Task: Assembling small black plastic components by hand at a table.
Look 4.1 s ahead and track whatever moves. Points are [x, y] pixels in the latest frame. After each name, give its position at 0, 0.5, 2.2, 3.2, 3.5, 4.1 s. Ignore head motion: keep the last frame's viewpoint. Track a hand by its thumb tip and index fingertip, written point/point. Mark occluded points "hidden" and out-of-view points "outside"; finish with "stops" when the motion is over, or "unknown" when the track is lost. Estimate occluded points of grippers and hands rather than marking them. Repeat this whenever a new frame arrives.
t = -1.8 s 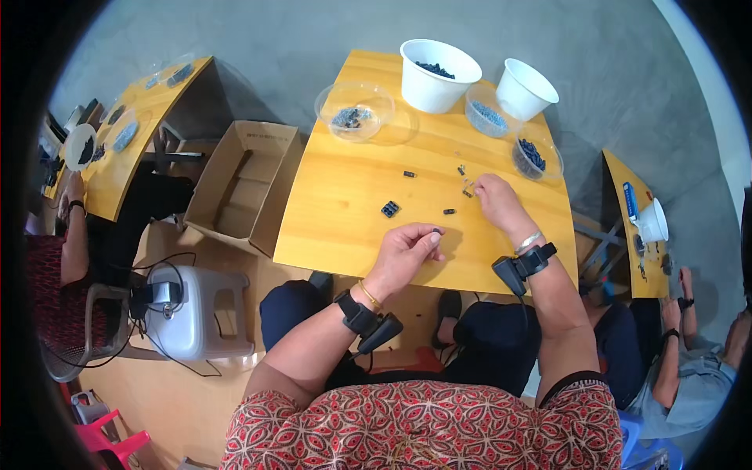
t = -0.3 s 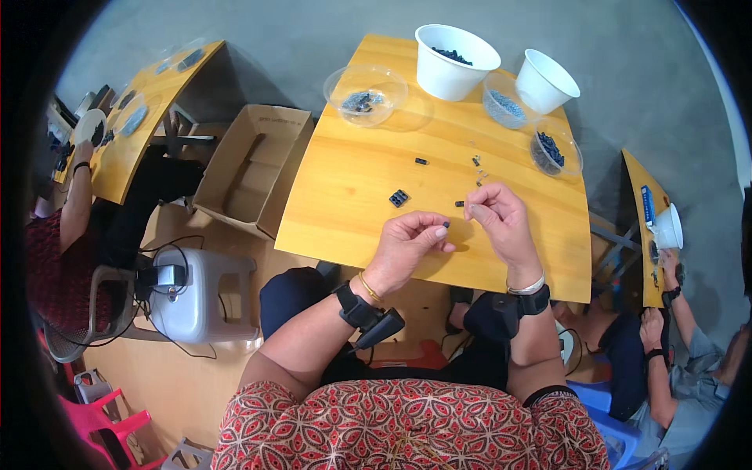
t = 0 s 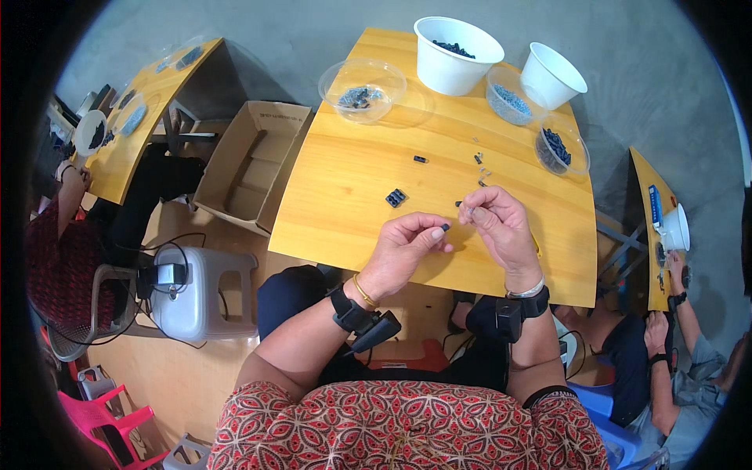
tiny metal insert: [462, 208] [457, 220] hidden [450, 227] hidden hidden
right hand: [470, 213]/[469, 208] [463, 222]/[464, 215] [463, 226]/[459, 224] [459, 227]/[457, 227] [462, 232]/[457, 231] [460, 236]/[456, 234]

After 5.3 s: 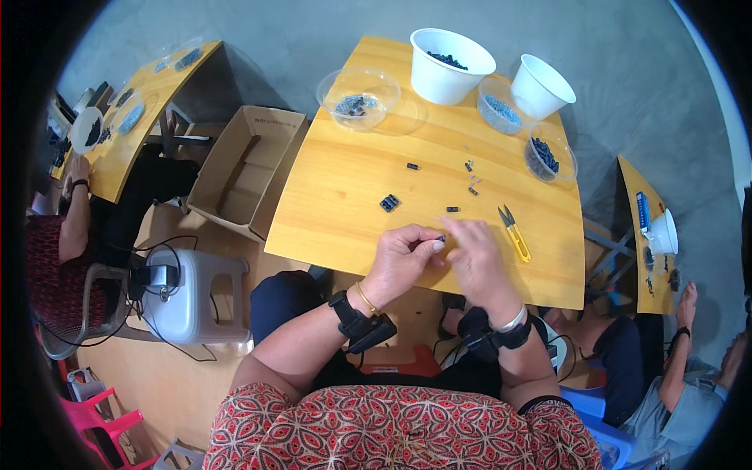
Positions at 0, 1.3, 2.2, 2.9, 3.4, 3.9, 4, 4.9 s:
small black plastic cap: [474, 192] [469, 190] [458, 220] [450, 232] [448, 238] [448, 239] [448, 240] [460, 242]
right hand: [442, 256]/[447, 223] [478, 197]/[480, 194] [459, 223]/[457, 222] [452, 234]/[452, 231] [448, 240]/[449, 240] [443, 236]/[442, 238] [459, 234]/[456, 231] [454, 251]/[456, 247]

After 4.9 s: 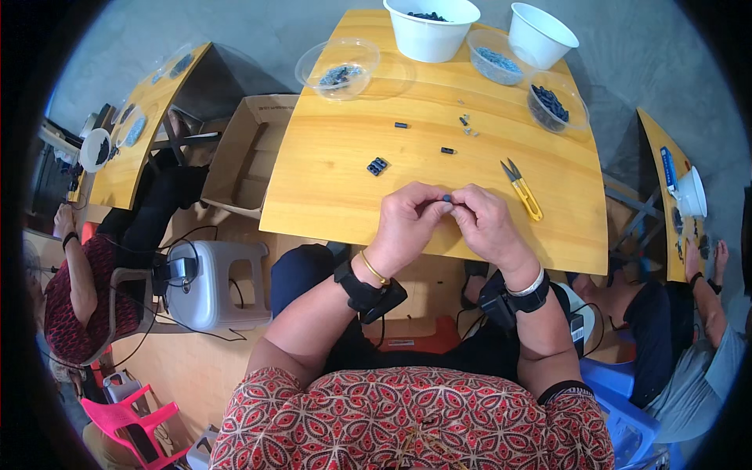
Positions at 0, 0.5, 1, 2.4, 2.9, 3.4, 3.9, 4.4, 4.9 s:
small black plastic housing: [445, 199] [448, 207] hidden [417, 173] [431, 184] [445, 187] hidden hidden hidden
small black plastic cap: [449, 199] [452, 207] hidden hidden [439, 187] [452, 185] hidden hidden hidden
left hand: [446, 209]/[444, 201] [442, 215]/[442, 212] [442, 218]/[444, 216] [421, 181]/[423, 187] [421, 188]/[430, 190] [435, 194]/[441, 195] [438, 205]/[447, 202] stops
right hand: [452, 211]/[453, 206] [464, 192]/[463, 188] [450, 163]/[446, 156] [448, 182]/[449, 173] [445, 192]/[445, 184] [455, 190]/[452, 185] [559, 97]/[559, 88] [468, 120]/[468, 116] [459, 126]/[462, 121]

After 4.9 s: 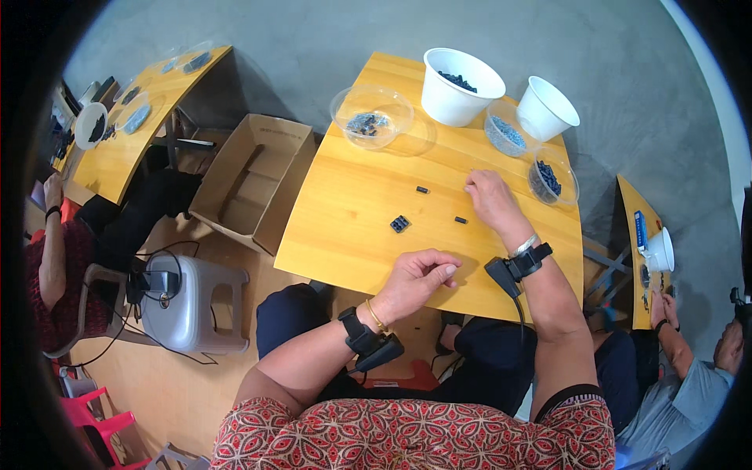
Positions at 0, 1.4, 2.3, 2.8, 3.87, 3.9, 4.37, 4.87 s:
small black plastic housing: [422, 189] [447, 266] [440, 246] [442, 250] [439, 251] [440, 253] [444, 247] [447, 249]
left hand: [450, 270]/[459, 268] [442, 265]/[448, 268] [434, 251]/[444, 244] stops
right hand: [469, 192]/[471, 187] [484, 170]/[486, 170] [464, 250]/[461, 244] [458, 252]/[454, 248] [435, 280]/[447, 232] [433, 283]/[446, 233] [480, 222]/[478, 217] [464, 194]/[465, 193]

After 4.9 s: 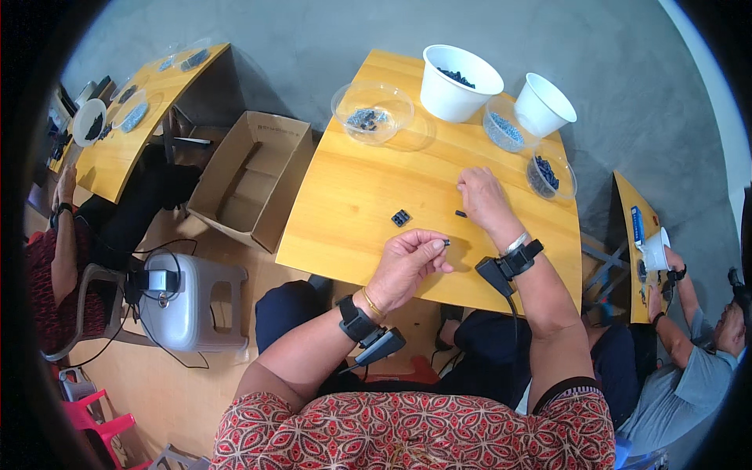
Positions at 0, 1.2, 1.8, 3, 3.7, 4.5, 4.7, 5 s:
small black plastic housing: [447, 242] [448, 243] [448, 244] [455, 247] [457, 256] hidden hidden hidden
small black plastic cap: hidden [458, 243] [462, 243] [464, 252] [474, 268] hidden hidden hidden
left hand: [436, 244]/[443, 242] [438, 244]/[447, 242] [440, 247]/[448, 245] [446, 250]/[451, 247] [451, 259]/[457, 256] [445, 266]/[442, 267] [435, 264]/[434, 270] [436, 263]/[436, 267]
right hand: [463, 188]/[463, 187] [456, 236]/[456, 243] [462, 237]/[463, 243] [460, 254]/[459, 252] [461, 267]/[461, 262] [457, 217]/[450, 216] [447, 227]/[442, 229] [446, 226]/[444, 229]

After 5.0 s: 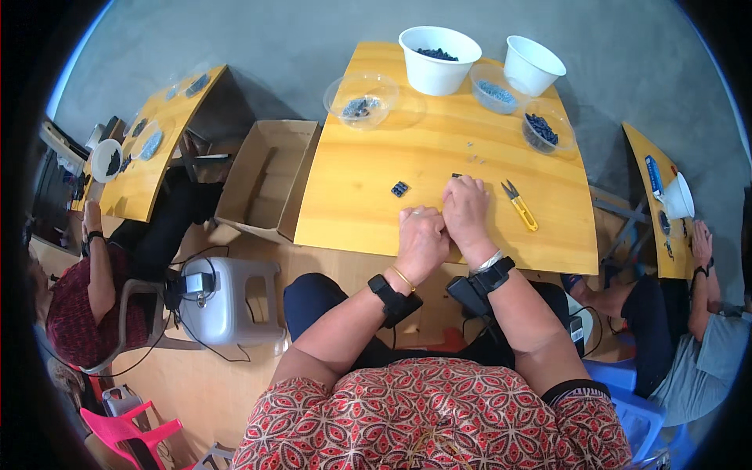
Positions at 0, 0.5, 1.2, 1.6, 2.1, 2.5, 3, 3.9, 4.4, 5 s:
small black plastic housing: hidden [443, 211] [487, 266] [481, 275] [568, 125] hidden hidden hidden hidden hidden
small black plastic cap: hidden hidden [495, 265] [490, 273] [572, 126] hidden hidden hidden hidden hidden
left hand: [442, 231]/[441, 235] [446, 218]/[440, 228] [474, 270]/[476, 272] [470, 279]/[472, 278] [427, 228]/[424, 231] [424, 232]/[419, 233] [410, 225]/[375, 176] [412, 229]/[404, 193] stops
right hand: [447, 196]/[447, 198] [464, 215]/[462, 208] [500, 268]/[500, 264] [489, 281]/[488, 268] [561, 133]/[563, 121] [461, 183]/[461, 172] [418, 192]/[418, 188] [434, 80]/[431, 69] [433, 87]/[427, 70] [432, 59]/[438, 60]

